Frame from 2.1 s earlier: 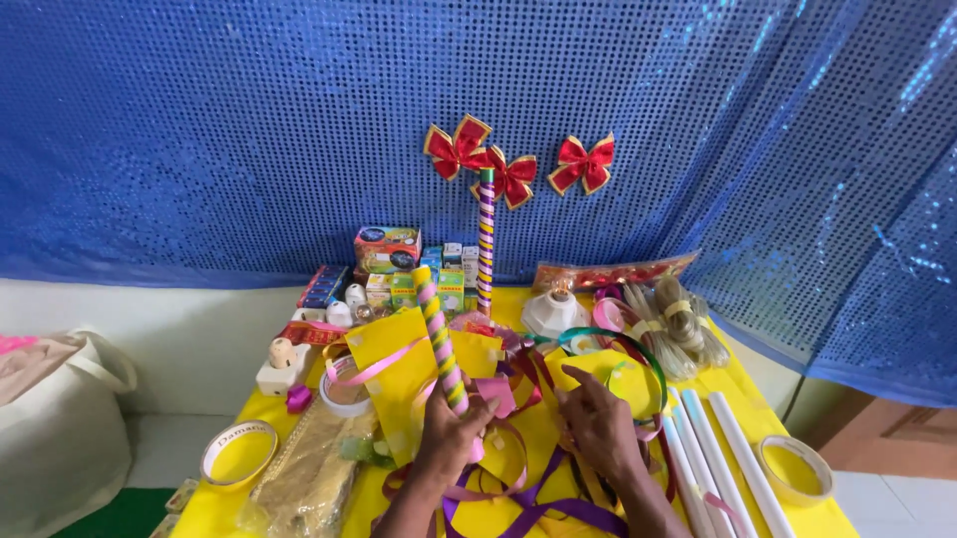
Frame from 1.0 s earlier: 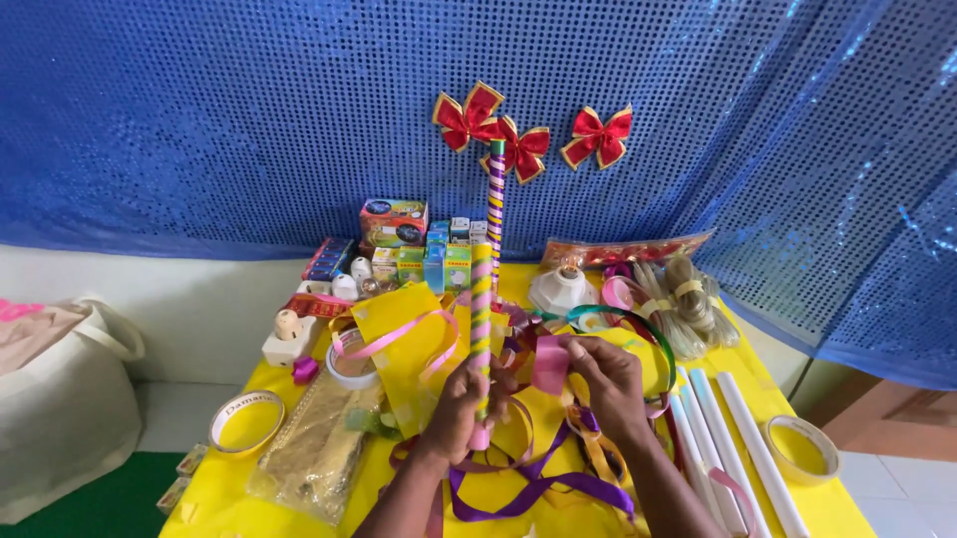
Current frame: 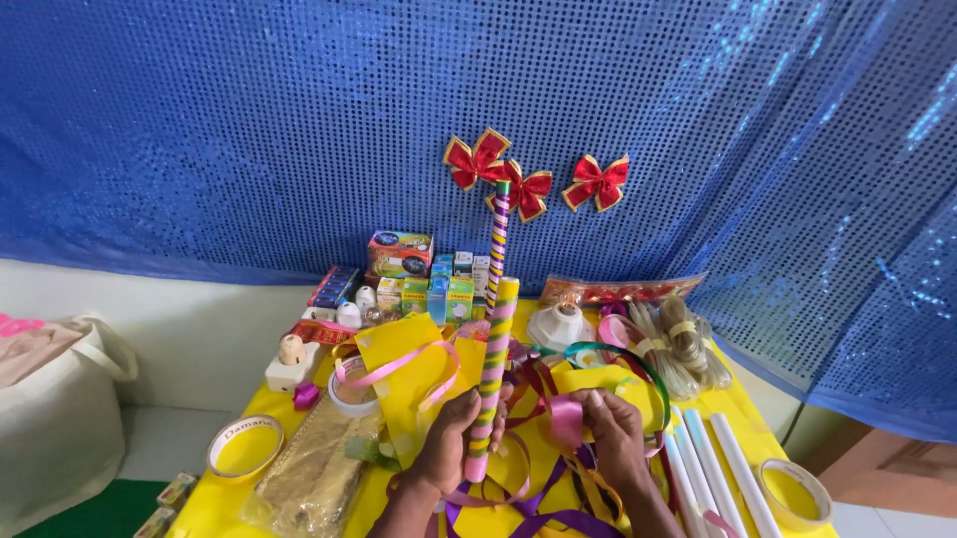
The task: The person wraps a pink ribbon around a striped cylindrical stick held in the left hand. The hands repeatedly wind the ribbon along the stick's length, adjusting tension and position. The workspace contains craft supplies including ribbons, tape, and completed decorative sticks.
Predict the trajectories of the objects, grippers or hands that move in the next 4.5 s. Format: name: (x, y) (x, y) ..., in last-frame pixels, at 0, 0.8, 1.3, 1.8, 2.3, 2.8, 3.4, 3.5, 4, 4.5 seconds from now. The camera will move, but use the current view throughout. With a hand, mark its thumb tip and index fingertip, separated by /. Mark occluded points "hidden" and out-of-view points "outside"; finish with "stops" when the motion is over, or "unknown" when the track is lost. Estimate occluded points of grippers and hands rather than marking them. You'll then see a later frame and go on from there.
yellow, pink and green striped stick: (492, 378) (492, 393) (467, 378) (446, 375) (441, 370) (455, 363) (450, 369) (446, 363) (439, 362) (438, 360)
pink satin ribbon: (565, 420) (575, 410) (570, 423) (537, 435) (532, 428) (533, 424) (526, 435) (525, 435) (520, 423) (536, 440)
left hand: (478, 394)/(512, 390) (474, 392)/(505, 399) (453, 378)/(490, 367) (427, 376)/(466, 363) (423, 377)/(460, 361) (443, 379)/(475, 354) (497, 406)/(469, 356) (497, 405)/(471, 357) (491, 401)/(464, 356) (490, 401)/(464, 356)
right hand: (592, 395)/(568, 405) (599, 386)/(576, 396) (591, 397)/(570, 407) (514, 429)/(513, 426) (472, 468)/(472, 447) (478, 457)/(477, 438) (500, 444)/(507, 416) (499, 445)/(507, 418) (514, 437)/(516, 416) (536, 420)/(536, 404)

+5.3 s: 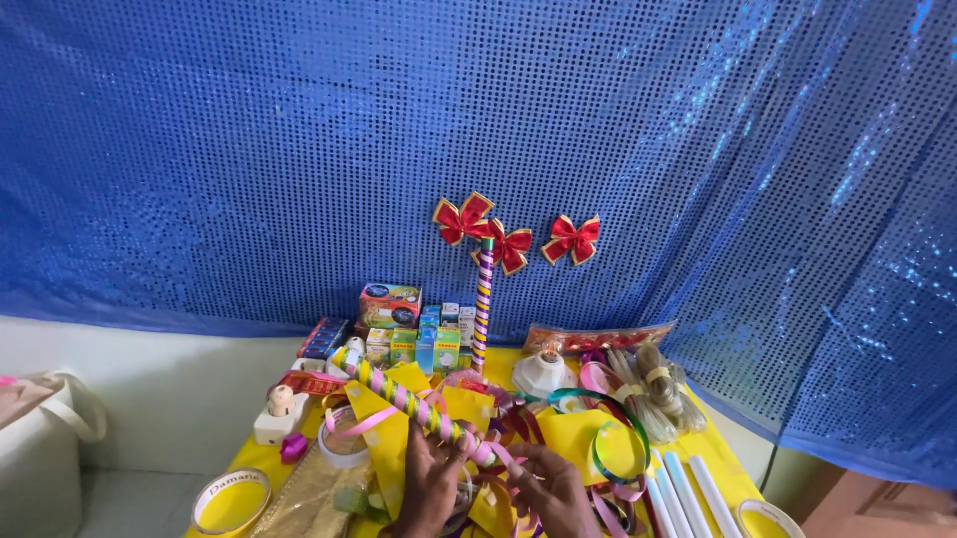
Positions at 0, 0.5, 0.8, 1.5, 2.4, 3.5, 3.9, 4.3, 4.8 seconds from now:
yellow, pink and green striped stick: (417, 408) (415, 411) (413, 410) (412, 412) (420, 412) (430, 418) (405, 428) (421, 429) (410, 432)
pink satin ribbon: (505, 457) (514, 465) (501, 468) (501, 464) (516, 469) (523, 477) (508, 461) (526, 480) (509, 448)
left hand: (467, 435)/(436, 395) (466, 437)/(436, 396) (465, 438)/(433, 401) (468, 436)/(436, 399) (475, 440)/(446, 402) (493, 455)/(463, 414) (484, 446)/(453, 419) (492, 446)/(459, 414) (486, 446)/(452, 419)
right hand: (508, 464)/(500, 457) (512, 464)/(503, 478) (500, 475)/(486, 483) (481, 495)/(469, 505) (514, 427)/(508, 417) (493, 469)/(498, 451) (491, 472)/(505, 430) (639, 430)/(613, 402) (498, 464)/(505, 429)

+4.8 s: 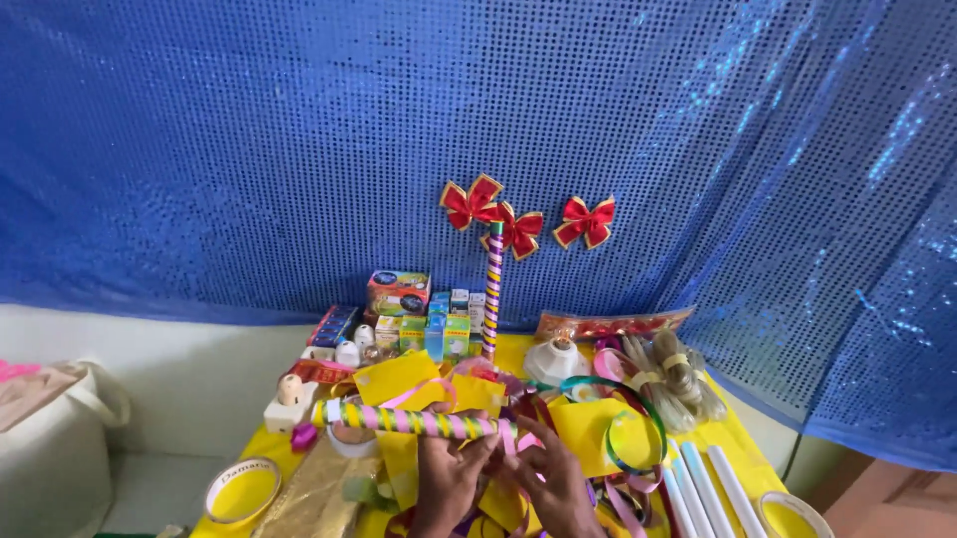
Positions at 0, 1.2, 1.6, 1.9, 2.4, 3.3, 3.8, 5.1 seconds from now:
pink satin ribbon: (517, 439) (507, 445) (518, 456) (523, 467) (517, 437) (516, 447) (518, 441) (514, 451)
left hand: (493, 437)/(459, 409) (488, 432)/(478, 455) (493, 431)/(473, 441) (498, 436)/(490, 421) (494, 434)/(477, 424) (483, 423)/(479, 421) (476, 422)/(465, 427) (484, 425)/(492, 433)
right hand: (505, 455)/(514, 419) (491, 460)/(497, 472) (520, 441)/(511, 429) (521, 440)/(518, 431) (530, 440)/(525, 482) (509, 472)/(507, 474) (488, 488)/(482, 478) (515, 461)/(511, 437)

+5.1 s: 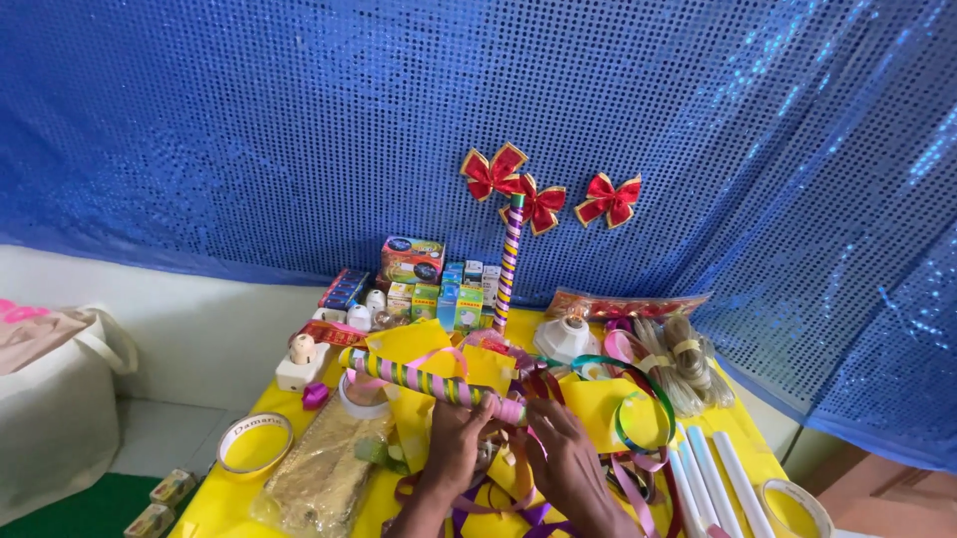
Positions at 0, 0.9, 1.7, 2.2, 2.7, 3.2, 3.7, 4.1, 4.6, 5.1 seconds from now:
yellow, pink and green striped stick: (432, 386) (449, 385) (425, 385) (418, 392) (434, 408) (431, 395) (420, 394) (424, 399) (428, 396) (431, 395)
pink satin ribbon: (522, 423) (542, 449) (519, 428) (521, 434) (533, 429) (530, 414) (511, 420) (529, 416) stops
left hand: (496, 395)/(503, 404) (514, 416)/(508, 408) (504, 404)/(487, 413) (493, 396)/(483, 389) (511, 416)/(485, 403) (504, 410)/(480, 392) (487, 399)/(476, 387) (502, 407)/(486, 393) (498, 404)/(492, 394) (492, 398)/(492, 399)
right hand: (523, 432)/(520, 409) (538, 414)/(534, 416) (519, 428)/(521, 413) (531, 433)/(527, 427) (528, 427)/(528, 431) (524, 431)/(514, 445) (512, 451)/(515, 428) (512, 437)/(506, 447) (515, 435)/(502, 457) (510, 427)/(502, 421)

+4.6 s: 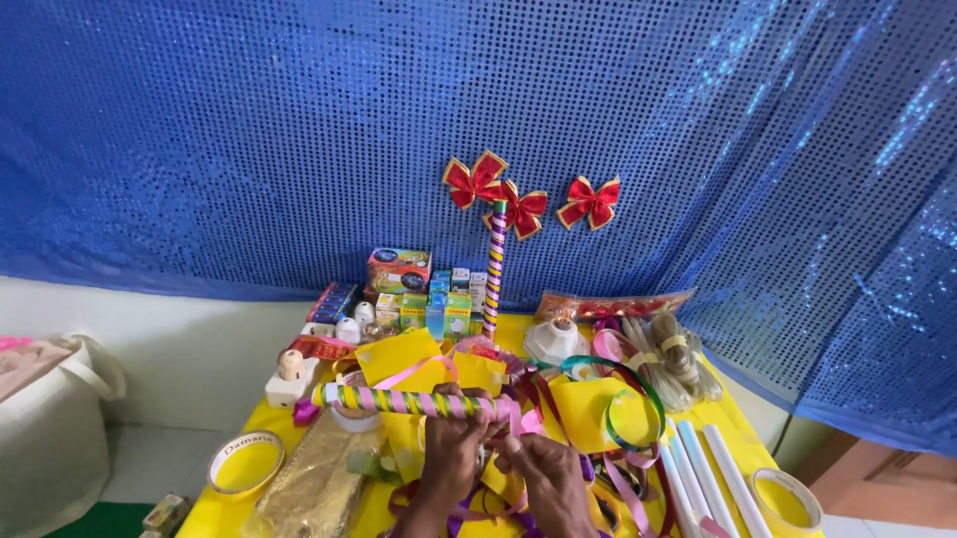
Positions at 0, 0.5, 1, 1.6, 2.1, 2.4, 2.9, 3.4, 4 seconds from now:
yellow, pink and green striped stick: (417, 403) (421, 403) (415, 409) (418, 402) (414, 404) (411, 394) (421, 388) (430, 386) (429, 378)
pink satin ribbon: (522, 420) (516, 419) (517, 421) (521, 416) (531, 431) (519, 448) (515, 444) (534, 445) (527, 451)
left hand: (487, 408)/(481, 398) (482, 402)/(482, 403) (482, 404)/(484, 407) (501, 417)/(499, 404) (499, 411)/(500, 424) (495, 411)/(499, 429) (496, 407)/(503, 432) (504, 412)/(508, 429) (505, 414)/(500, 432)
right hand: (505, 438)/(494, 461) (501, 431)/(493, 424) (496, 431)/(493, 439) (502, 431)/(531, 467) (503, 430)/(529, 401) (496, 454)/(502, 414) (504, 450)/(503, 428) (513, 442)/(515, 417) (497, 453)/(508, 430)

